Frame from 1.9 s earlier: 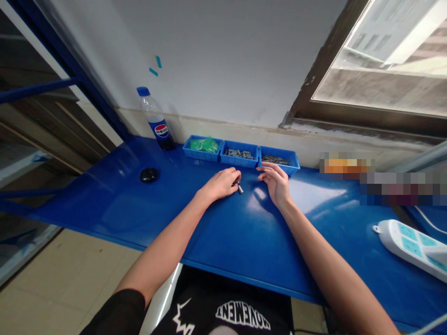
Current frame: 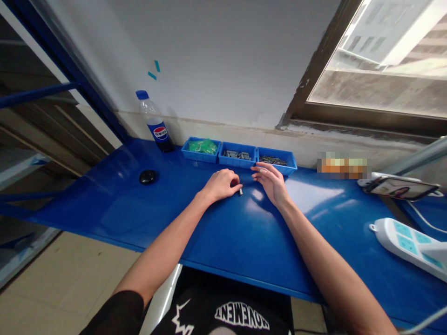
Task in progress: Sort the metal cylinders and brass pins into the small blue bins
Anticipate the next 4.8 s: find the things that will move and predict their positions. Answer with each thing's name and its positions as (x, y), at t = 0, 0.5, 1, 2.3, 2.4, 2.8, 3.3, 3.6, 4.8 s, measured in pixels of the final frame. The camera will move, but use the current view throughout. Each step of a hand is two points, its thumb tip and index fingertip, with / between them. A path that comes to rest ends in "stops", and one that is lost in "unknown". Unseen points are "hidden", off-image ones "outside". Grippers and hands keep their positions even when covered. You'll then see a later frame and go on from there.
small silver metal cylinder: (241, 192) (241, 192) (241, 192) (241, 192) (241, 192) (241, 192) (241, 192) (241, 192) (247, 177)
left hand: (241, 187)/(238, 187) (236, 185)/(238, 186) (242, 180)/(243, 177) (237, 179)/(246, 175) (241, 177)/(248, 173) (248, 177)/(244, 170) (247, 174)/(245, 174) (245, 183)/(242, 182) (247, 177)/(248, 175)
right hand: (261, 171)/(257, 165) (262, 171)/(257, 166) (248, 178)/(247, 175) (263, 171)/(258, 167) (262, 171)/(256, 168) (254, 175)/(250, 172) (252, 177)/(248, 175) (269, 169)/(263, 169) (252, 175)/(249, 173)

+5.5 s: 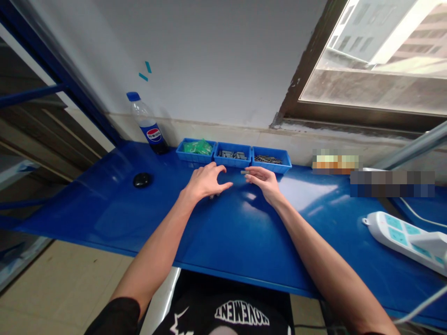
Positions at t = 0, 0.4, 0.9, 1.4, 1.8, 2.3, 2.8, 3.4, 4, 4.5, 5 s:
small silver metal cylinder: hidden (224, 187) (234, 174) (241, 175) (243, 180) hidden hidden hidden hidden hidden hidden
small silver metal cylinder: hidden hidden hidden hidden hidden hidden (235, 174) (241, 176) (245, 174) hidden hidden
left hand: (232, 185)/(226, 173) (225, 191)/(228, 185) (235, 177)/(239, 170) (243, 176)/(240, 171) (241, 180)/(238, 179) (233, 184)/(237, 182) (237, 174)/(239, 173) (241, 180)/(242, 172) (233, 172)/(234, 165) (232, 173)/(232, 172) (234, 180)/(225, 186)
right hand: (246, 177)/(245, 169) (249, 177)/(249, 161) (249, 174)/(247, 167) (243, 180)/(242, 172) (246, 178)/(243, 177) (252, 176)/(249, 157) (250, 174)/(246, 166) (243, 179)/(241, 173) (246, 176)/(246, 170) (251, 172)/(249, 168) (246, 173)/(255, 186)

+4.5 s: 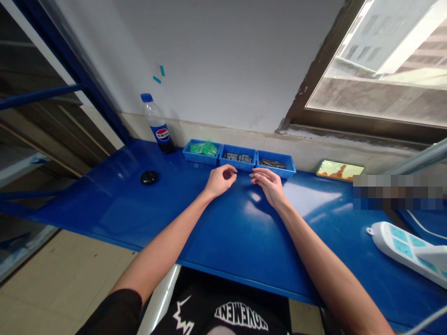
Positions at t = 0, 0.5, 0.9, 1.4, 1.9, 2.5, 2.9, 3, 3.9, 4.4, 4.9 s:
bunch of silver metal cylinders: (238, 158) (238, 158) (238, 158) (238, 158) (239, 158) (238, 163) (237, 165) (236, 165) (244, 171) (245, 172) (245, 175)
left hand: (236, 176)/(236, 175) (238, 182)/(229, 187) (238, 186)/(231, 190) (234, 174)/(237, 165) (223, 165)/(228, 164) (224, 171)/(227, 174) (222, 175)/(226, 174) (226, 177)/(228, 172) (243, 180)/(243, 172) (244, 182)/(244, 172) (243, 184)/(243, 176)
right hand: (255, 175)/(253, 171) (250, 176)/(258, 189) (247, 180)/(255, 190) (248, 178)/(248, 181) (253, 174)/(253, 175) (253, 174)/(256, 172) (249, 169)/(255, 167) (248, 169)/(255, 168) (249, 177)/(256, 178) stops

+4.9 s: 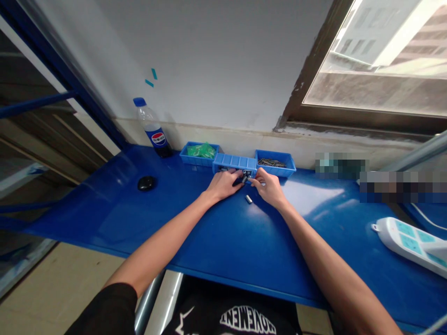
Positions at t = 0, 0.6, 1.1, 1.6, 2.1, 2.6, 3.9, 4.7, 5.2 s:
small blue plastic bin: (235, 167) (235, 164) (236, 166) (238, 157) (231, 157) stops
small blue plastic bin: (275, 164) (275, 164) (275, 164) (275, 164) (274, 164) (278, 169) (223, 162) (236, 171) (248, 169)
bunch of silver metal cylinders: (244, 176) (245, 180) (244, 189) (240, 188) (243, 187) (238, 186) (239, 191) stops
bunch of brass pins: (272, 163) (272, 163) (272, 163) (273, 165) (273, 167) (274, 169) hidden hidden (247, 198)
left hand: (243, 184)/(242, 177) (243, 183)/(245, 172) (245, 185)/(245, 176) (232, 173)/(229, 173) (245, 187)/(243, 177) (260, 202)/(262, 186) (225, 162)/(219, 157) (244, 180)/(232, 150) (257, 183)/(245, 146)
right hand: (249, 179)/(255, 182) (251, 179)/(255, 182) (252, 181)/(253, 185) (251, 166)/(258, 167) (258, 156)/(260, 153) (271, 176)/(279, 176) (244, 185)/(249, 179) (251, 180)/(248, 176) (263, 172)/(260, 169)

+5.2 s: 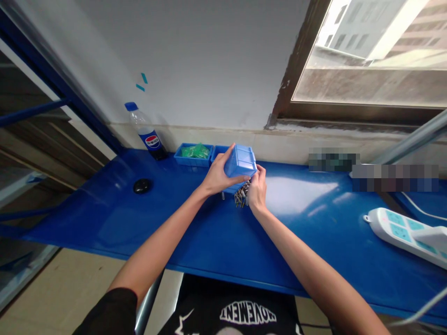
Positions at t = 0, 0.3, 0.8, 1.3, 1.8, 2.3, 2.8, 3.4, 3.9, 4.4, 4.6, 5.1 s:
small blue plastic bin: (240, 167) (244, 164) (257, 150) (269, 161) stops
small blue plastic bin: (193, 155) (193, 155) (193, 155) (193, 155) (193, 155) (192, 155) (195, 160) (230, 158) (243, 172) (236, 168) (229, 165) (183, 157)
bunch of small green plastic bags: (195, 151) (195, 151) (195, 151) (195, 151) (195, 151) (193, 149) (198, 153) hidden hidden (249, 184) (244, 182) (226, 183)
left hand: (249, 180)/(238, 145) (254, 177)/(242, 142) (233, 149)/(233, 136) (239, 174)/(236, 164) (212, 168)/(213, 172) (207, 169)/(205, 169) (194, 159)/(197, 151) (240, 177)/(227, 141) (249, 190)/(250, 158) (242, 186)/(237, 154) (236, 183)/(226, 151) (193, 155)/(182, 146)
right hand: (256, 170)/(254, 167) (257, 175)/(257, 167) (257, 166)/(256, 168) (268, 169)/(265, 164) (223, 162)/(218, 159) (200, 157)/(201, 158) (211, 169)/(213, 162) (255, 159)/(229, 156) (265, 169)/(241, 173) (257, 176)/(253, 171) (257, 175)/(255, 168) (197, 187)/(198, 179)

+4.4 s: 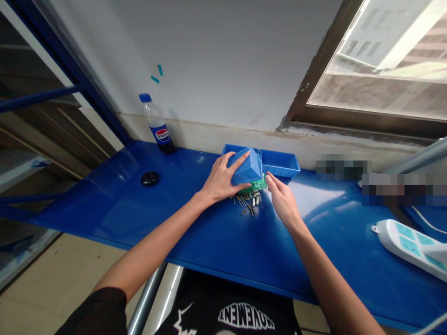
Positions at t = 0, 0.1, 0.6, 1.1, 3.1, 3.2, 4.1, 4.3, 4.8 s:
small blue plastic bin: (247, 167) (239, 164) (194, 152) (197, 132) (204, 152) stops
bunch of small green plastic bags: (257, 184) (252, 183) (233, 182) (233, 182) (233, 182) (233, 182) (233, 182) (233, 182) (240, 183)
left hand: (252, 187)/(248, 153) (246, 182)/(238, 149) (205, 151)/(193, 142) (203, 159)/(208, 156) unknown
right hand: (268, 178)/(262, 172) (268, 176)/(265, 169) (205, 183)/(207, 176) (205, 142)/(210, 148) (295, 188)/(290, 192) (295, 188)/(289, 192) (285, 189)/(282, 193) (276, 184)/(275, 183) (275, 174)/(272, 177)

